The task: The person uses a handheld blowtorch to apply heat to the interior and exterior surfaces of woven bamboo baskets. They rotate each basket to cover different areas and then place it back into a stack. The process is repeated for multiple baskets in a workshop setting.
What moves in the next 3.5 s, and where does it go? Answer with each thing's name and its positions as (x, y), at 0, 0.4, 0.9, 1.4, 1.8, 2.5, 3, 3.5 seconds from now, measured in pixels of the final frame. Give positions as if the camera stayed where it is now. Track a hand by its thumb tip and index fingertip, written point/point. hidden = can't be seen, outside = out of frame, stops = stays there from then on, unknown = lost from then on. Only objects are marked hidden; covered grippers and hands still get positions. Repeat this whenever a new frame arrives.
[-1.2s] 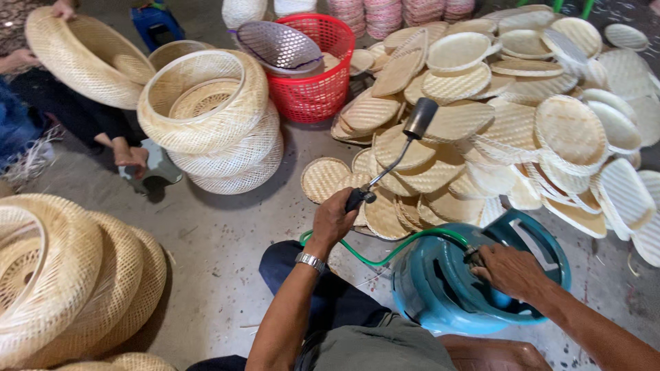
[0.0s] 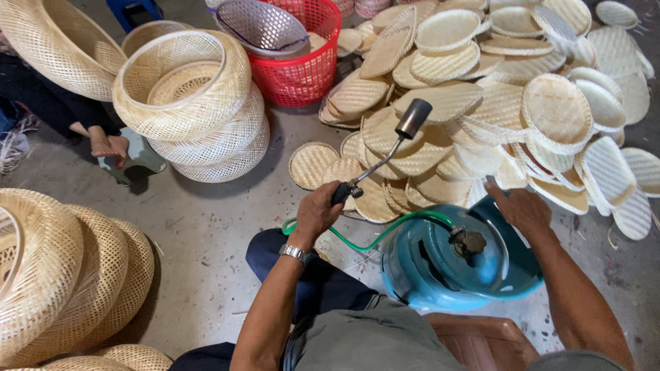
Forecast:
handheld blowtorch with green hose: (379, 165) (377, 165) (341, 169) (342, 194) (376, 213) (398, 207) (416, 219) (425, 228)
teal gas cylinder: (456, 256) (447, 256) (411, 234) (422, 224) stops
left hand: (341, 202)/(340, 186) (342, 198)/(341, 184) (306, 198)/(305, 183) (296, 205)/(299, 190) (344, 211)/(340, 200) (367, 201)/(364, 190) (383, 212)/(386, 200) (398, 222)/(397, 213)
right hand: (487, 187)/(504, 202) (469, 188)/(486, 190) (397, 175)/(408, 180) (488, 187)/(486, 187) (517, 200)/(517, 204) (540, 182)/(531, 188) (544, 190)/(534, 195) (532, 190)/(526, 195)

